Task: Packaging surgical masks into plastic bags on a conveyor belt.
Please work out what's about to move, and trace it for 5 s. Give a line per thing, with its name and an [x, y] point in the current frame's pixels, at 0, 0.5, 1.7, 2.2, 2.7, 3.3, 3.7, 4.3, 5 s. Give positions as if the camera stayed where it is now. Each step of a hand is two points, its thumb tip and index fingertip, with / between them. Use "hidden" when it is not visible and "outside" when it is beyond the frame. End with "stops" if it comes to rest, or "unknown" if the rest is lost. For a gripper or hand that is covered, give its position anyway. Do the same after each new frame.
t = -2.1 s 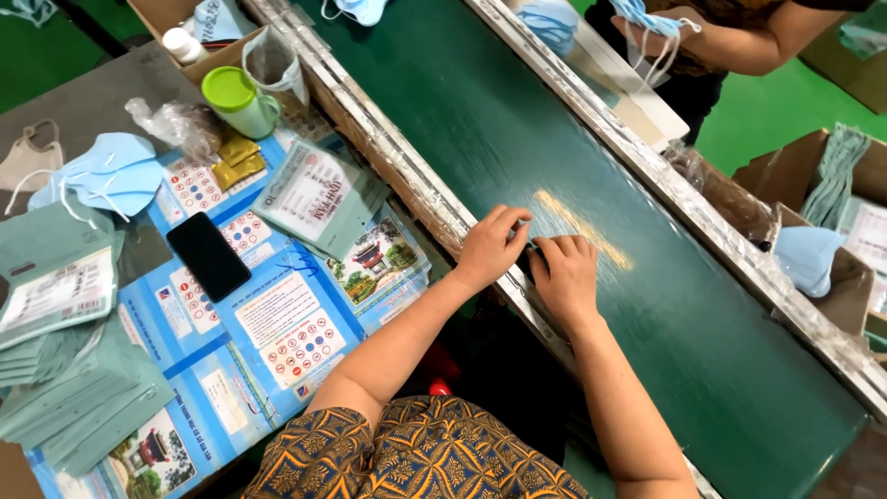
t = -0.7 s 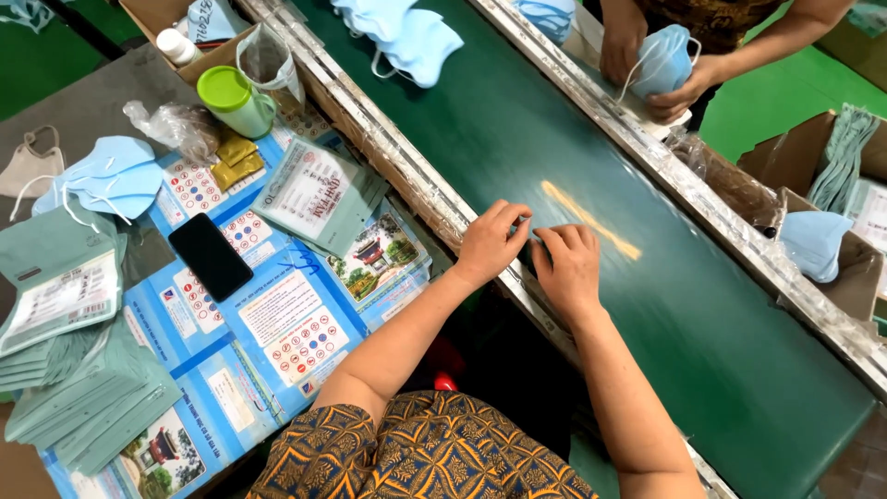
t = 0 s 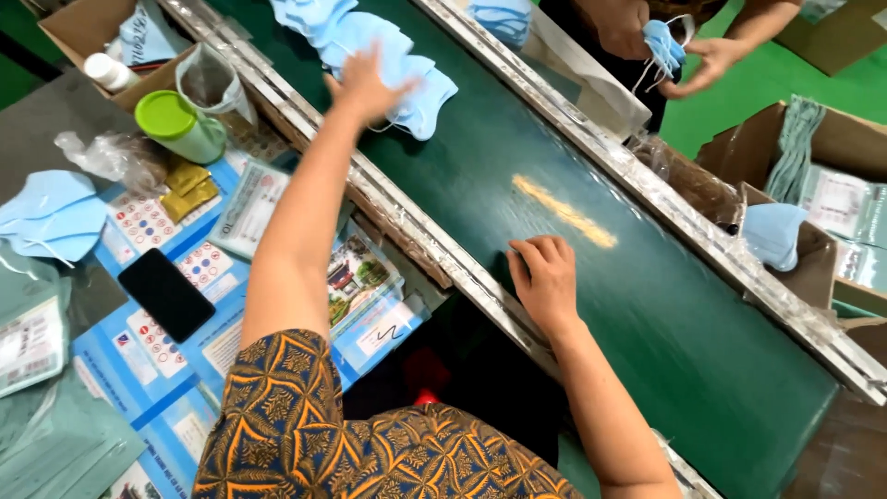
stack of blue face masks: [388, 72] [452, 141] [532, 229] [522, 276] [543, 229] [571, 257] [527, 310] [521, 346] [491, 392]
printed plastic zip bag: [254, 211] [254, 211] [254, 211] [254, 211] [276, 219] [283, 238] [433, 249] [482, 369] [473, 368]
left hand: [423, 97]/[379, 40] [456, 168]/[466, 159] [504, 259]/[499, 203] [475, 281]/[500, 252] [311, 254]/[311, 250] [254, 238]/[252, 229] [393, 280]/[384, 286] [409, 293]/[411, 283] [438, 344]/[441, 320]
right hand: [509, 255]/[512, 245] [512, 252]/[530, 220] [502, 256]/[520, 221] [505, 277]/[505, 241] [547, 229]/[558, 207] [492, 260]/[501, 238] [461, 305]/[466, 275] [478, 340]/[471, 320] [452, 372]/[453, 356]

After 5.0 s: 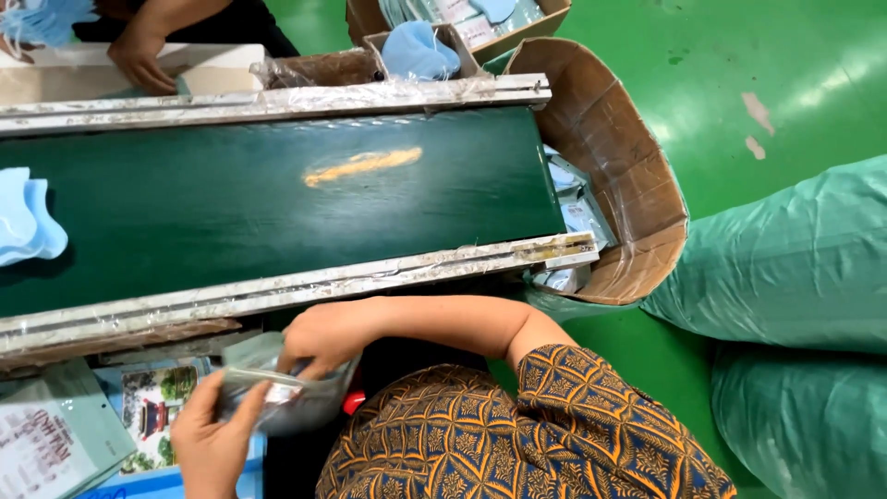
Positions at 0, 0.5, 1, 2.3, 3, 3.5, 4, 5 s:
stack of blue face masks: [298, 399] [291, 392] [261, 393] hidden hidden hidden hidden hidden
printed plastic zip bag: [284, 388] [276, 384] [242, 393] hidden hidden hidden hidden hidden
stack of blue face masks: [25, 218] [25, 218] [25, 218] [9, 231] [252, 249] [297, 237] [320, 221] [296, 242]
left hand: [263, 388]/[244, 369] [243, 383]/[229, 372] [177, 410]/[166, 406] [130, 249]/[62, 202] [291, 269]/[186, 207] [329, 257]/[277, 218] [279, 262]/[269, 232] [250, 259]/[260, 248]
right hand: [303, 388]/[294, 375] [266, 382]/[245, 354] [319, 312]/[315, 302] [318, 230]/[312, 214] [302, 259]/[281, 216] [305, 261]/[305, 207] [340, 190]/[334, 184] [328, 209]/[327, 188]

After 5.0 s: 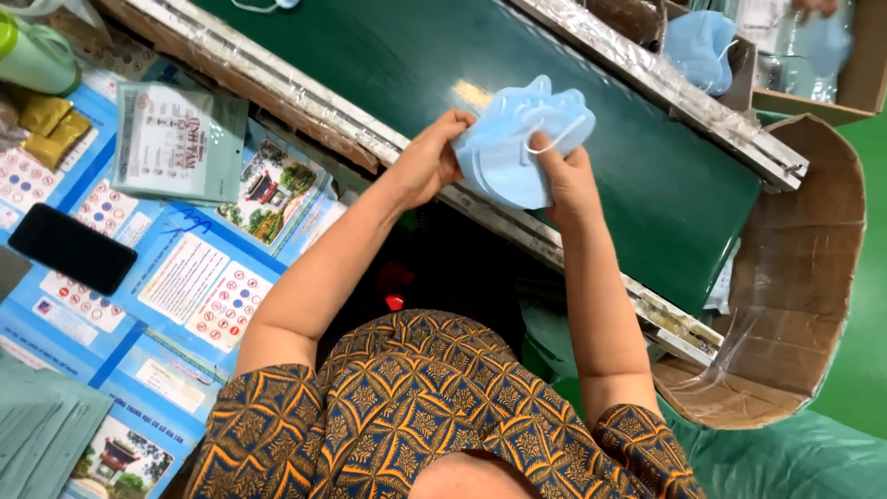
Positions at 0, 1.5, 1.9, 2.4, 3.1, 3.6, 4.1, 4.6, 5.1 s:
stack of blue face masks: [524, 141] [507, 169] [434, 175] [476, 141] [401, 239] [410, 255] [424, 225] [789, 326] hidden
printed plastic zip bag: [177, 141] [162, 106] [294, 96] [416, 173] [409, 218] [432, 215] [451, 178] [782, 285] hidden
left hand: [456, 125]/[469, 123] [180, 143]/[181, 146] [316, 163]/[307, 166] [413, 189]/[399, 177] [396, 178]/[396, 171] [417, 208]/[415, 192] [377, 172]/[376, 158] [426, 158]/[427, 146] [418, 150]/[418, 154]
right hand: [549, 136]/[550, 119] [494, 180]/[491, 160] [426, 184]/[419, 159] [457, 165]/[456, 142] [438, 230]/[428, 208] [434, 206]/[436, 191] [531, 180]/[525, 164] [645, 253]/[683, 232] [475, 137]/[480, 126]

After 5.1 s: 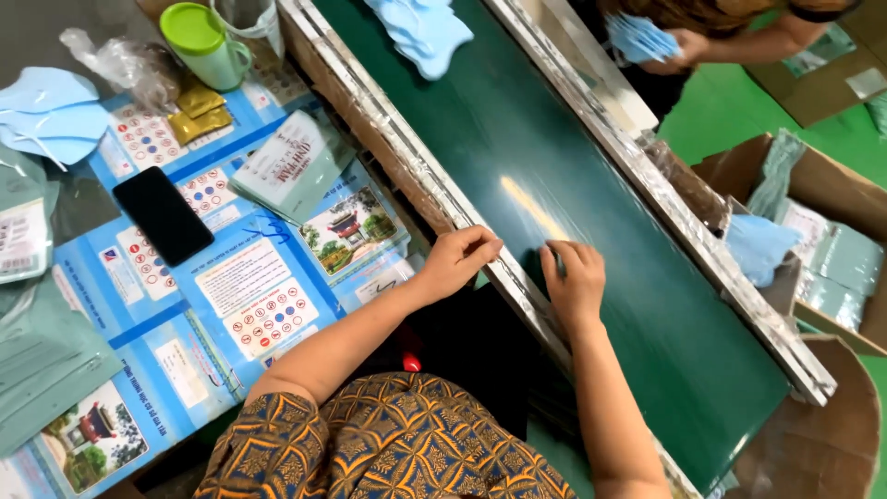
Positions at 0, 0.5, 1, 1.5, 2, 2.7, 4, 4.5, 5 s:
stack of blue face masks: [420, 28] [433, 10] [577, 179] [586, 238] [592, 252] [557, 279] [489, 205] [497, 208] [482, 216]
printed plastic zip bag: [292, 166] [292, 166] [292, 166] [292, 166] [292, 166] [292, 166] [292, 166] [260, 154] [498, 172]
left hand: [499, 244]/[496, 247] [468, 86]/[474, 12] [542, 223]/[554, 212] [531, 278]/[558, 195] [537, 284]/[572, 206] [496, 280]/[541, 261] [272, 183]/[271, 176] [252, 172]/[246, 160] [406, 188]/[415, 173]
right hand: [546, 250]/[553, 242] [556, 250]/[558, 245] [547, 246]/[586, 212] [546, 272]/[593, 235] [540, 293]/[604, 241] [526, 286]/[539, 248] [467, 223]/[465, 196] [471, 222]/[471, 191] [459, 231]/[453, 201]

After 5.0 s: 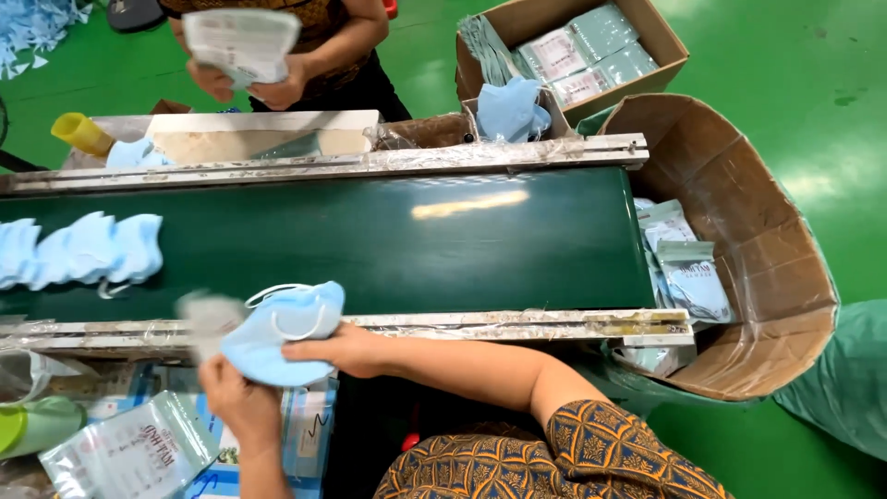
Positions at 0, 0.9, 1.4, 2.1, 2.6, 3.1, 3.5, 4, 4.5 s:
stack of blue face masks: [281, 333] [361, 364] [365, 360] [362, 376] [350, 373] [453, 250] [682, 241] stops
printed plastic zip bag: [215, 326] [379, 362] [386, 351] [370, 371] [341, 370] [444, 250] [681, 234] stops
left hand: [240, 362]/[229, 349] [323, 351]/[321, 343] [348, 356]/[342, 332] [325, 351]/[320, 343] [277, 375]/[268, 374] [295, 342]/[300, 335] [309, 290]/[316, 287] [324, 277]/[328, 276] [323, 275]/[329, 275]
right hand: [295, 350]/[278, 330] [390, 356]/[384, 347] [369, 350]/[381, 340] [356, 344]/[356, 332] [390, 298]/[392, 293] [491, 252]/[490, 245] [368, 302]/[370, 283] [356, 302]/[356, 296] [353, 314]/[352, 308]

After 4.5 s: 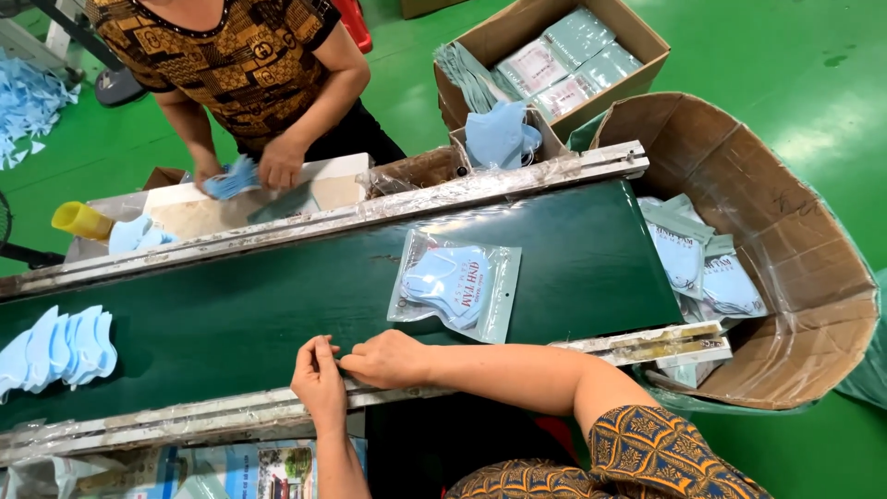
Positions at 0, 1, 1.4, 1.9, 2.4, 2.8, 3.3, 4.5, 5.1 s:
stack of blue face masks: [60, 349] [60, 349] [154, 331] [194, 316] [279, 325] [312, 339] [332, 331] [349, 281] [332, 315]
left hand: [321, 339]/[328, 337] [331, 343]/[321, 336] [215, 315]/[176, 312] [284, 319]/[216, 292] [308, 327]/[315, 304] [361, 366]/[278, 317] [385, 349]/[320, 306] [246, 487]/[234, 479] [246, 488]/[242, 485]
right hand: [357, 374]/[355, 368] [357, 382]/[360, 377] [356, 370]/[355, 364] [355, 369]/[350, 364] [353, 333]/[329, 295] [368, 344]/[355, 301] [373, 353]/[352, 284] [374, 267]/[375, 265] [355, 306]/[354, 288]

